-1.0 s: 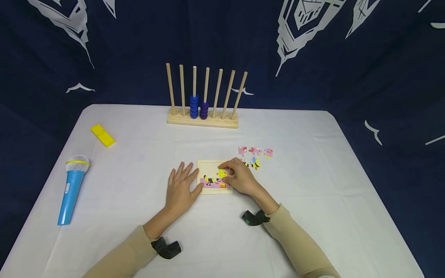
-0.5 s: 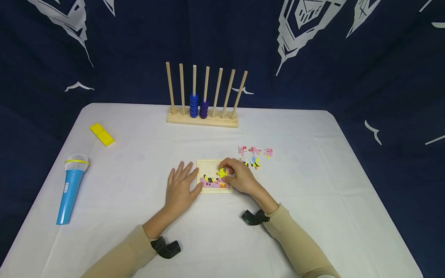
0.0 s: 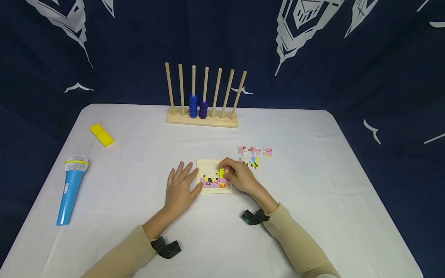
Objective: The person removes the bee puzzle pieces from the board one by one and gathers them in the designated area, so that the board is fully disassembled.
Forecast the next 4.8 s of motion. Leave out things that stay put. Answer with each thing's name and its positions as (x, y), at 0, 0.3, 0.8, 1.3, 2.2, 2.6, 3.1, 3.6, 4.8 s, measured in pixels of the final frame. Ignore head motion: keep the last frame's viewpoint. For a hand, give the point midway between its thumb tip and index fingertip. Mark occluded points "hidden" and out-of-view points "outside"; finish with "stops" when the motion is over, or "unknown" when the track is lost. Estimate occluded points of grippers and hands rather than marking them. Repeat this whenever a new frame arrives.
yellow bee face puzzle piece: (222, 173) (222, 172) (238, 161) (269, 160) stops
right hand: (226, 172) (226, 171) (242, 159) (276, 157) (274, 161) (277, 158) (249, 160) (215, 173) (209, 180)

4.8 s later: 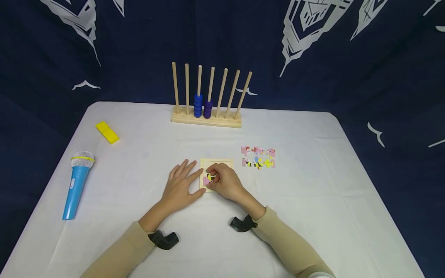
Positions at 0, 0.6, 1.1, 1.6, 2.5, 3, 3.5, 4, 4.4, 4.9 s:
pink corner puzzle piece with bee tail: (209, 179) (208, 180) (209, 180) (223, 172) (248, 173) stops
right hand: (213, 179) (212, 180) (214, 178) (227, 167) (253, 173) (253, 174) (248, 170) (225, 177) (222, 179) (221, 180)

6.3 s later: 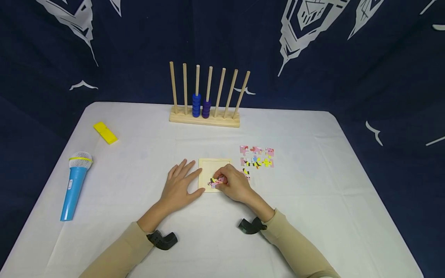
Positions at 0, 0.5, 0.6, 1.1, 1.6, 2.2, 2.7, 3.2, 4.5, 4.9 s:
pink edge puzzle piece with bee stripes: (214, 183) (214, 184) (214, 184) (228, 177) (259, 171) (258, 174) stops
right hand: (221, 183) (221, 182) (220, 181) (233, 172) (265, 168) (266, 171) (269, 166) (243, 168) (228, 177) (228, 178)

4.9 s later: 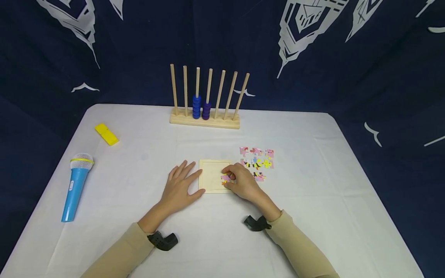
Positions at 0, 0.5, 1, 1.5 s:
pink corner puzzle piece with orange flower: (226, 179) (224, 180) (228, 177) (269, 170)
right hand: (228, 179) (228, 180) (232, 173) (274, 164)

